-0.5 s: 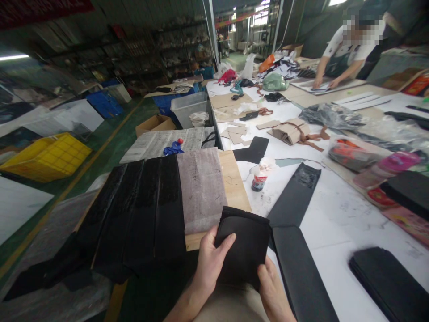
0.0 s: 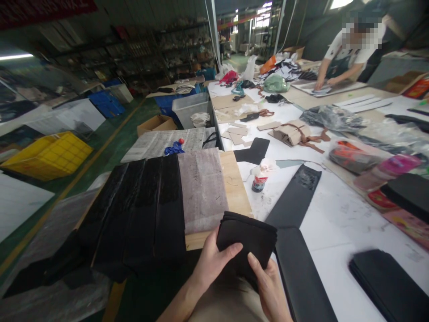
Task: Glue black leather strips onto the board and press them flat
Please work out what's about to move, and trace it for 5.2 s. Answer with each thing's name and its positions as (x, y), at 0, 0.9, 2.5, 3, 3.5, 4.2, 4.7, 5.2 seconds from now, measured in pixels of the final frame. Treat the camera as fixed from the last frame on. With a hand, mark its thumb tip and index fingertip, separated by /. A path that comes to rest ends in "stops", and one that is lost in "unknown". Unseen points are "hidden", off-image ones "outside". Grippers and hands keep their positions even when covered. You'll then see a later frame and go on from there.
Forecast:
stack of black leather strips: (245, 248) (243, 256) (227, 270) (228, 260) (247, 263) (238, 237) (233, 226) (231, 233)
left hand: (240, 240)/(235, 223) (240, 243)/(243, 241) unknown
right hand: (249, 252)/(242, 244) (251, 245)/(249, 235) (243, 260)/(243, 252) (248, 257)/(245, 249) (252, 252)/(249, 244) (243, 248)/(241, 251) (245, 244)/(243, 246) (242, 249)/(240, 242)

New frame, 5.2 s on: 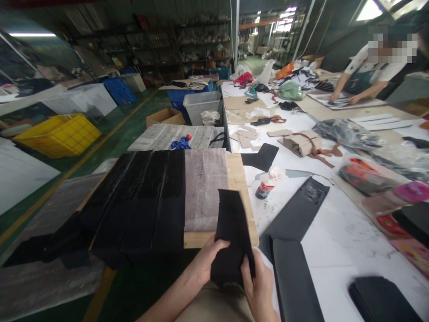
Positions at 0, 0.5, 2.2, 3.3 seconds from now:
stack of black leather strips: (233, 238) (244, 244) (199, 182) (200, 181)
left hand: (230, 244)/(234, 238) (239, 246)/(241, 236) (196, 193)/(199, 197) unknown
right hand: (243, 256)/(241, 249) (244, 258)/(247, 241) (198, 159)/(201, 159) (199, 156)/(201, 151)

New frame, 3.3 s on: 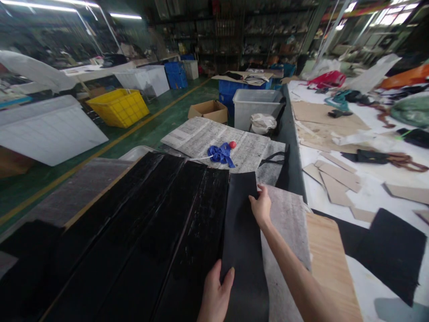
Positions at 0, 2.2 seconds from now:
stack of black leather strips: (243, 249) (241, 258)
right hand: (250, 196)/(255, 186) (245, 185)/(245, 182)

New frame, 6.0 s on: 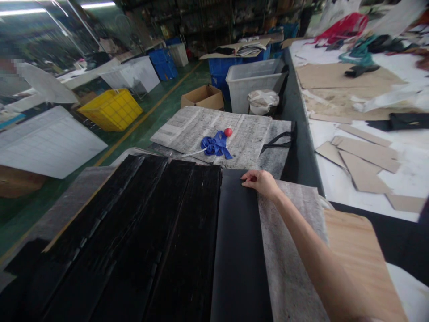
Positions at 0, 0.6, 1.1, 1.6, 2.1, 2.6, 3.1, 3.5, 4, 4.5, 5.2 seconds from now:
stack of black leather strips: (239, 245) (243, 249) (241, 252) (240, 252) (239, 255) stops
right hand: (243, 184)/(242, 180) (262, 182)/(256, 179) (263, 188)/(251, 184) (264, 188)/(251, 183) (264, 188)/(252, 183) (264, 187)/(255, 184) (255, 190)/(252, 189) stops

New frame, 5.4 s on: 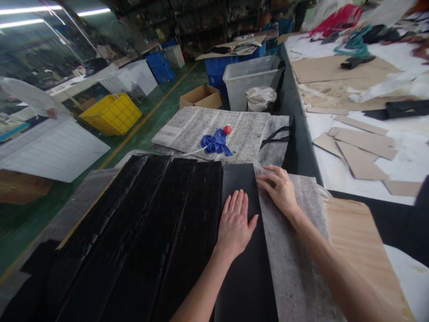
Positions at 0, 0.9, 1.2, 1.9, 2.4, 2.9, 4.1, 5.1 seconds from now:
right hand: (257, 180)/(256, 180) (244, 185)/(245, 188) (244, 182)/(245, 185) (245, 181)/(245, 184) (251, 175)/(248, 177) (258, 182)/(256, 184) (254, 185)/(253, 186) (257, 182)/(256, 185)

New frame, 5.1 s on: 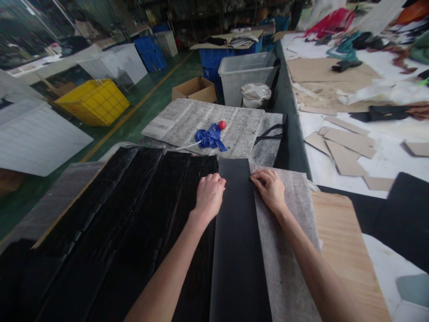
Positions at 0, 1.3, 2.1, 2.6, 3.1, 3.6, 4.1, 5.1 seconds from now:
stack of black leather strips: (237, 239) (238, 244) (238, 247) (238, 248) (238, 248) (239, 249) (238, 252) (238, 257)
left hand: (223, 187)/(225, 184) (245, 209)/(241, 194) (245, 212)/(241, 196) (244, 216)/(243, 200) (249, 218)/(242, 199) (246, 217)/(242, 202) (247, 217)/(242, 202) (245, 225)/(243, 209)
right hand: (252, 176)/(251, 179) (245, 182)/(248, 180) (243, 184)/(247, 180) (243, 183)/(248, 180) (243, 183)/(248, 180) (255, 182)/(256, 180) (246, 192)/(250, 188) (246, 191)/(249, 188)

